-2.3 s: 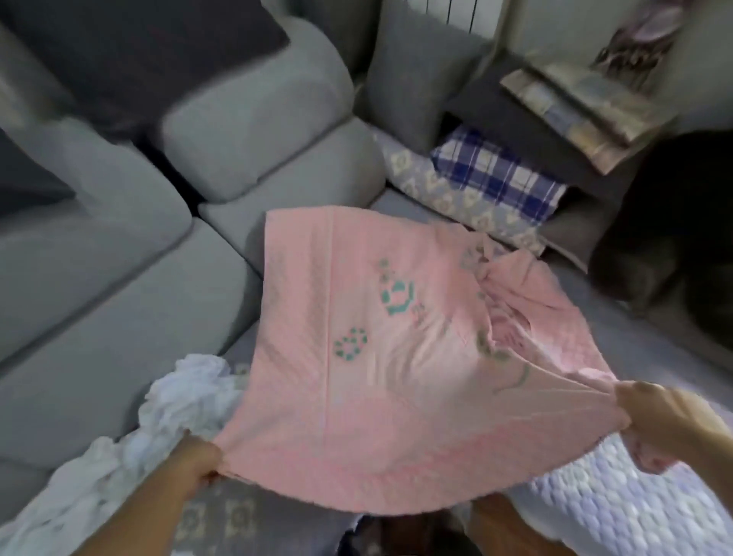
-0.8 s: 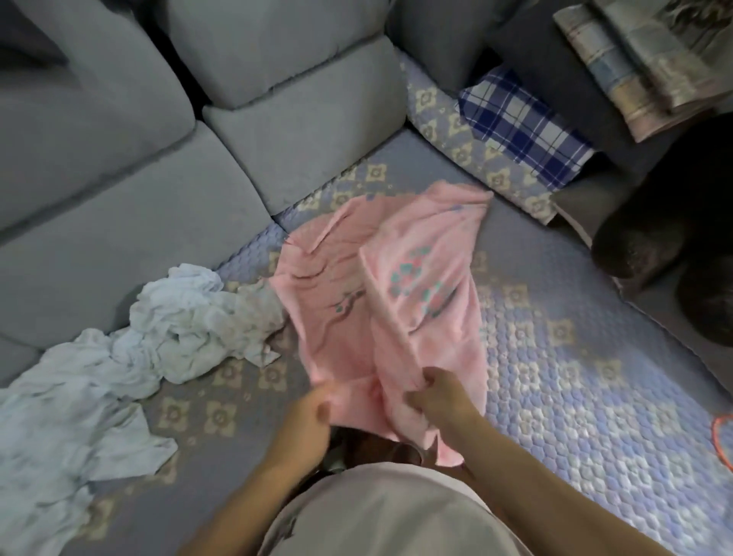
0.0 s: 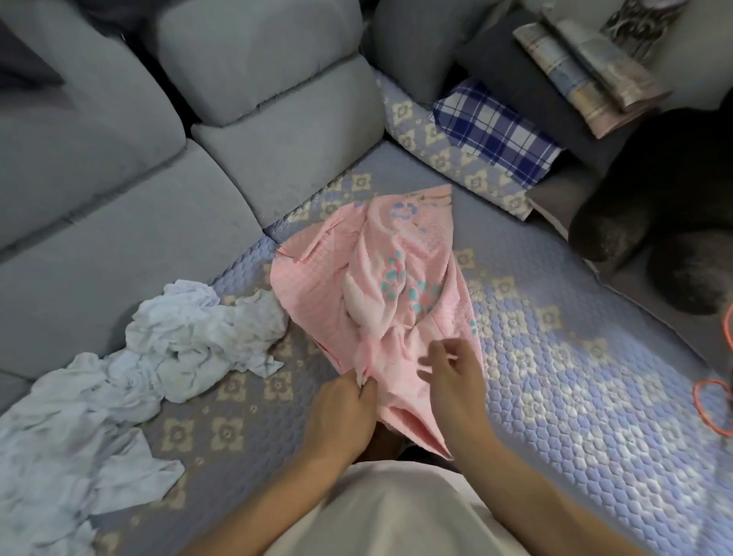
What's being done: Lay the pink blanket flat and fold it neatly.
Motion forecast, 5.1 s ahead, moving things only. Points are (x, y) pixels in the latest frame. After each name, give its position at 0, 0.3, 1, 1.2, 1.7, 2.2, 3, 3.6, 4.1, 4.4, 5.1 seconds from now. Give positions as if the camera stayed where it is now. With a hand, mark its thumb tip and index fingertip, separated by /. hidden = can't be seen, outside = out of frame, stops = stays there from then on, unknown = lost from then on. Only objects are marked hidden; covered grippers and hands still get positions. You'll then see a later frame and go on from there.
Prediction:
pink floral blanket: (384, 304) (380, 298) (374, 293) (374, 294) (443, 310) (373, 330) (378, 306) (374, 303) (401, 278) (453, 278) (508, 236)
left hand: (366, 379)/(364, 408) (387, 402)/(396, 413) (375, 415)/(380, 408) (363, 404)/(373, 404) (323, 389)/(335, 377) (300, 450)/(300, 444) (366, 391)/(383, 389) (358, 381)/(381, 383) (430, 334)/(428, 335) (443, 278)/(445, 273) (638, 55)/(638, 63)
right hand: (431, 340)/(422, 346) (356, 396)/(363, 357) (363, 405)/(352, 374) (374, 389)/(355, 371) (683, 223)/(669, 223) (510, 338)/(499, 339) (380, 405)/(356, 384) (381, 395)/(361, 383) (452, 355)/(432, 343) (510, 383)/(506, 375) (408, 340)/(457, 331)

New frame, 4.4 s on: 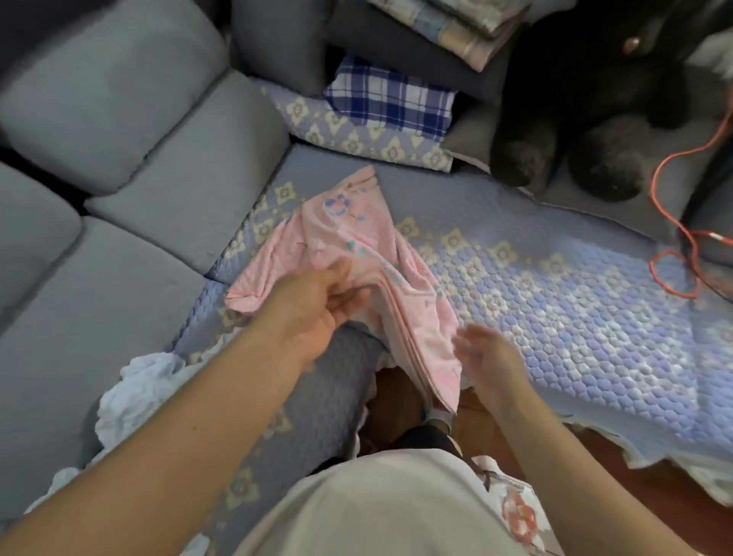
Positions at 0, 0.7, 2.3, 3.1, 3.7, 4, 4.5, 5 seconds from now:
pink floral blanket: (361, 261) (394, 203) (307, 55) (284, 69) (271, 77) outside (472, 225) (508, 263)
left hand: (351, 265)/(352, 259) outside outside unknown
right hand: (467, 335)/(463, 327) (358, 332)/(408, 303) outside unknown

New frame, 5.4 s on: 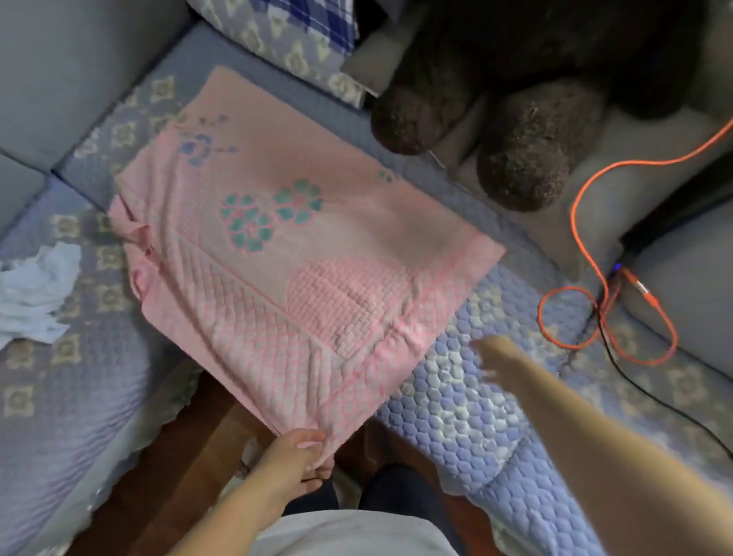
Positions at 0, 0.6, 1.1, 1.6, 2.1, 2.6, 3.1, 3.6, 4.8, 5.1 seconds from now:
pink floral blanket: (298, 258) (310, 265) (352, 261) (366, 268) (285, 226) (240, 216) (233, 214) (257, 212) (211, 227) (202, 226)
left hand: (318, 452)/(326, 439) (328, 461)/(336, 449) (427, 481)/(433, 475) (259, 365)/(262, 356) (171, 250)/(160, 252) (115, 259)/(112, 261) (116, 270)/(114, 273) (126, 272)/(112, 273) (112, 283)/(103, 280) (108, 278)/(115, 282)
right hand: (470, 348)/(474, 352) (453, 278)/(452, 283) (516, 309)/(518, 303) (409, 350)/(418, 326) (234, 293)/(243, 285) (178, 262)/(181, 260) (191, 213)/(194, 219) (228, 208)/(244, 195) (110, 282)/(118, 277) (107, 271)/(106, 271)

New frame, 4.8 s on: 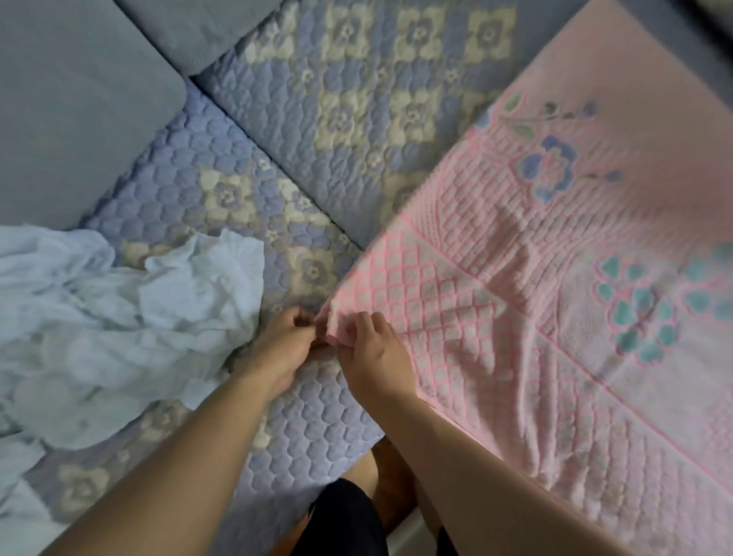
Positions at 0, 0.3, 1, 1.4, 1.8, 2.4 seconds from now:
pink floral blanket: (573, 292) (565, 292) (587, 300) (621, 315) (638, 330) outside
left hand: (327, 328)/(322, 326) (328, 323)/(336, 331) (324, 318)/(331, 333) (323, 327)/(332, 312) (320, 322)/(331, 306) (400, 290)/(428, 271)
right hand: (345, 339)/(353, 330) (354, 327)/(359, 332) (328, 357)/(316, 338) (495, 454)/(480, 458) (552, 464)/(516, 456) (638, 537)/(624, 520)

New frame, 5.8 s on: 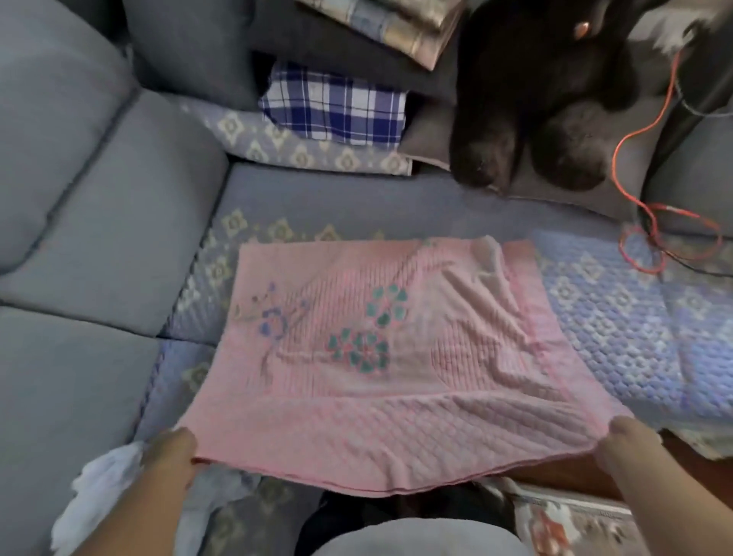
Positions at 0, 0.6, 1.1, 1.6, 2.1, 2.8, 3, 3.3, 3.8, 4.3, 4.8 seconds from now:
pink floral blanket: hidden (317, 77) (331, 225) (340, 311) (345, 367) (329, 407) (358, 347) (375, 350) (403, 353) (358, 347) (362, 353)

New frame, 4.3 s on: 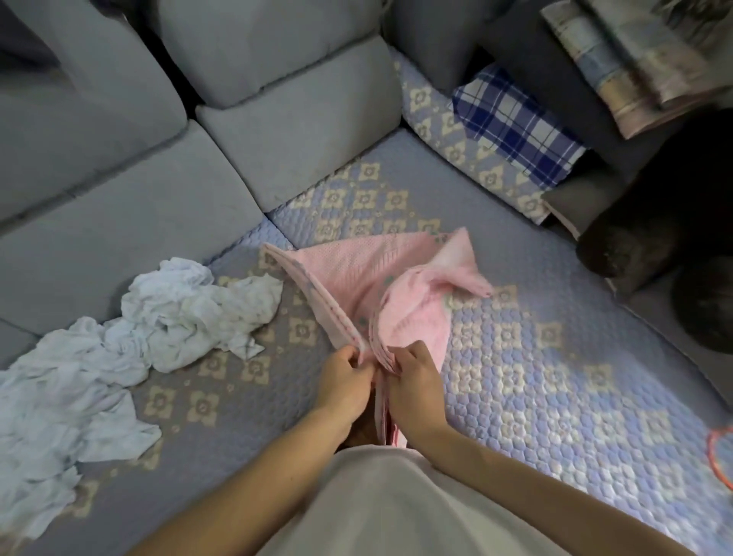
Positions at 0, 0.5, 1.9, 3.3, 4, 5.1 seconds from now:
pink floral blanket: (384, 298) (382, 299) (426, 300) (423, 209) (447, 238) (531, 331)
left hand: (373, 356)/(375, 360) (380, 379)/(384, 366) (408, 242)/(410, 242) (377, 40)/(385, 54) (213, 178)/(213, 178) (412, 331)/(432, 337)
right hand: (389, 371)/(383, 368) (385, 356)/(385, 365) (371, 443)/(411, 403) (542, 312)/(560, 296) outside (672, 351)/(659, 349)

